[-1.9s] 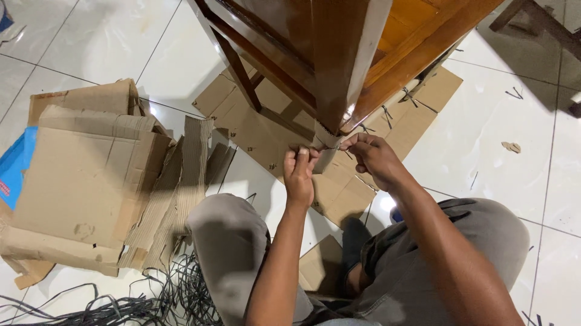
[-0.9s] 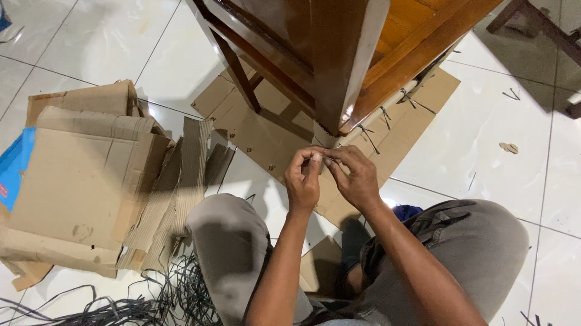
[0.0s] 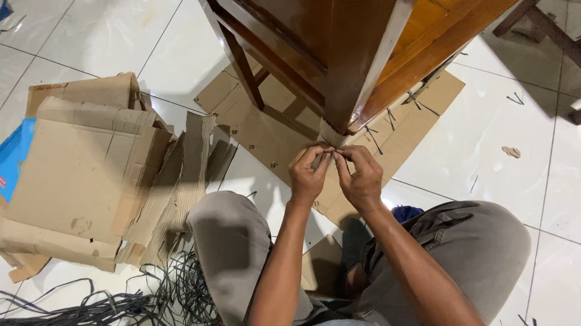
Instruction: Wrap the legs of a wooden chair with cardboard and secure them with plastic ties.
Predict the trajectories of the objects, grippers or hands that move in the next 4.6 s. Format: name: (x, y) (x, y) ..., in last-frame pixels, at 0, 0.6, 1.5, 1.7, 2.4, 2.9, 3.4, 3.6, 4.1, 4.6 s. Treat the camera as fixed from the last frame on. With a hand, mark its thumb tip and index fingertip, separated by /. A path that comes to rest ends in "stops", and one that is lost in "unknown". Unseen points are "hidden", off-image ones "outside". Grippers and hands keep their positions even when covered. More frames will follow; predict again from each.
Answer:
left hand: (328, 153)/(331, 148) (326, 152)/(330, 151) (327, 151)/(327, 149) (330, 154)/(330, 152) (328, 150)/(326, 152) (322, 147)/(324, 146) (319, 145)/(324, 145) (319, 152)/(319, 153) (327, 173)/(326, 172) (295, 198)/(293, 194)
right hand: (338, 152)/(340, 154) (338, 153)/(335, 151) (340, 156)/(337, 154) (337, 157)/(334, 153) (337, 156)/(336, 154) (348, 163)/(350, 165) (340, 177)/(342, 182) (332, 183)/(334, 188) (327, 191)/(327, 196) (301, 213)/(301, 213)

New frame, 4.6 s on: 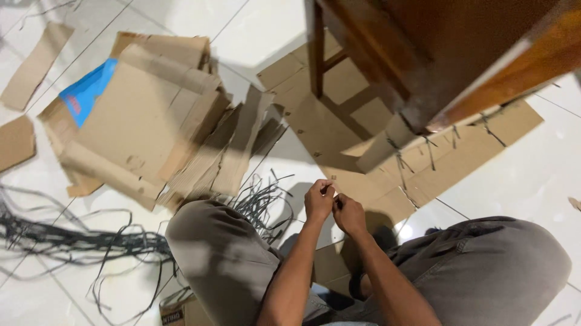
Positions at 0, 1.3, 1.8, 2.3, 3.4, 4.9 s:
black plastic tie: hidden hidden hidden (244, 195) (264, 192) (348, 172)
left hand: (332, 188)/(331, 184) (241, 206)/(243, 205) (237, 199)/(239, 194) (255, 209)/(251, 203) (255, 184)/(254, 183) (350, 179)/(348, 180)
right hand: (334, 205)/(334, 205) (272, 229)/(272, 225) (273, 229)/(274, 226) (274, 231)/(275, 229) (281, 195)/(280, 195) (352, 189)/(348, 192)

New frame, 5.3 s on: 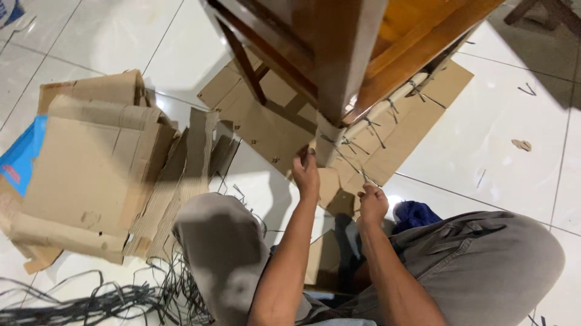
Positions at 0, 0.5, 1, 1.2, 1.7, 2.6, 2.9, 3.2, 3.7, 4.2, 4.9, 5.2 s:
black plastic tie: (363, 176) (359, 132) (328, 138) (325, 142) (327, 158) (331, 165) (340, 163) (333, 164) (333, 163) (331, 162) stops
left hand: (311, 153)/(310, 155) (315, 127)/(320, 130) (316, 137)/(316, 134) (309, 147)/(307, 145) (326, 159)/(326, 162) (334, 164)/(333, 164) (337, 168)/(333, 169) (336, 173)/(334, 171) (329, 171)/(329, 166) (328, 164)/(328, 164) (319, 152)/(327, 153) (318, 151)/(330, 157)
right hand: (367, 185)/(367, 188) (363, 135)/(364, 139) (342, 136)/(345, 139) (345, 144)/(348, 146) (346, 159)/(343, 160) (332, 176)/(332, 179) (347, 168)/(344, 166) (334, 165)/(337, 164) (335, 166)/(333, 163) (332, 165)/(331, 163) (337, 162)/(336, 163) (337, 161)/(338, 159)

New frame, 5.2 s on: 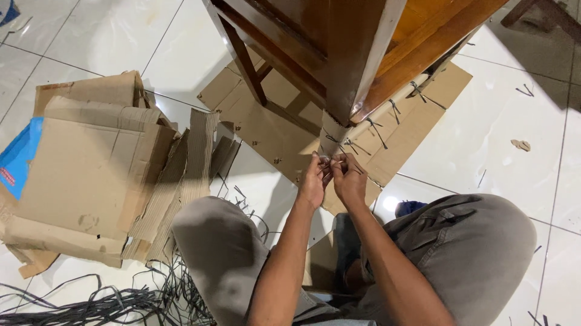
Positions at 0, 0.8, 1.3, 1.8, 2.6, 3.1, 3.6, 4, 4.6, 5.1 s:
left hand: (315, 153)/(327, 158) (329, 167)/(326, 168) (320, 161)/(321, 161) (317, 162)/(319, 163) (322, 168)/(325, 165) (319, 162)/(321, 159) (331, 170)/(338, 169) (334, 172)/(343, 168) (329, 176)/(338, 175) (331, 172)/(333, 175)
right hand: (334, 163)/(335, 160) (333, 169)/(333, 166) (342, 160)/(347, 162) (347, 157)/(351, 160) (338, 168)/(335, 164) (340, 161)/(339, 158) (341, 168)/(340, 165) (340, 171)/(334, 168) (332, 165)/(337, 164) (342, 163)/(339, 165)

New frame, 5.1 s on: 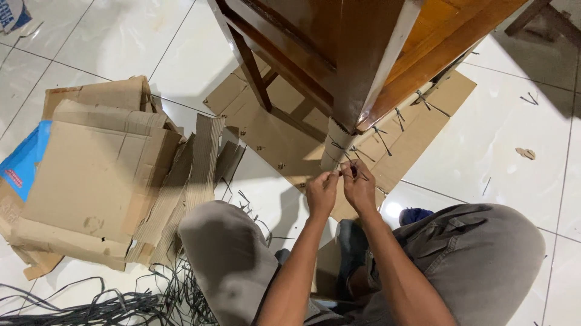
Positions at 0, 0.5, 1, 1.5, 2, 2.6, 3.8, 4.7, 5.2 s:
left hand: (335, 174)/(337, 177) (330, 171)/(325, 173) (330, 171)/(333, 171) (319, 159)/(332, 163) (334, 161)/(333, 164) (332, 161)/(335, 163) (331, 165)/(332, 163) (329, 162)/(327, 164) (325, 160)/(324, 159)

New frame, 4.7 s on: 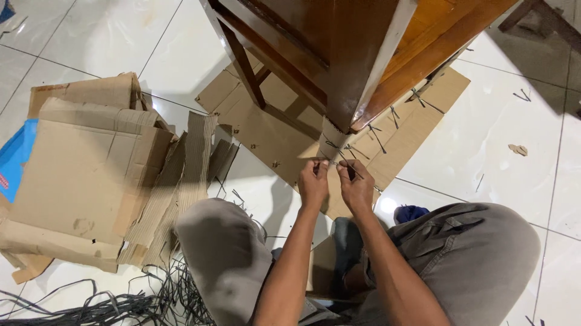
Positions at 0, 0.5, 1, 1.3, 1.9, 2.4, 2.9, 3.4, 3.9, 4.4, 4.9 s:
left hand: (325, 163)/(323, 165) (321, 161)/(320, 160) (318, 159)/(320, 158) (331, 167)/(333, 168) (333, 167)/(333, 166) (335, 166)/(334, 167) (327, 185)/(324, 183) (304, 205)/(304, 202) (267, 232)/(265, 230) (228, 244)/(226, 240) (227, 240)/(225, 235)
right hand: (339, 168)/(340, 166) (344, 172)/(345, 176) (338, 180)/(338, 185) (339, 182)/(337, 184) (335, 181)/(334, 185) (333, 183)/(333, 188) (325, 204)/(326, 208) (310, 216)/(312, 219) (283, 239)/(285, 237) (254, 250)/(257, 249) (252, 245)/(256, 243)

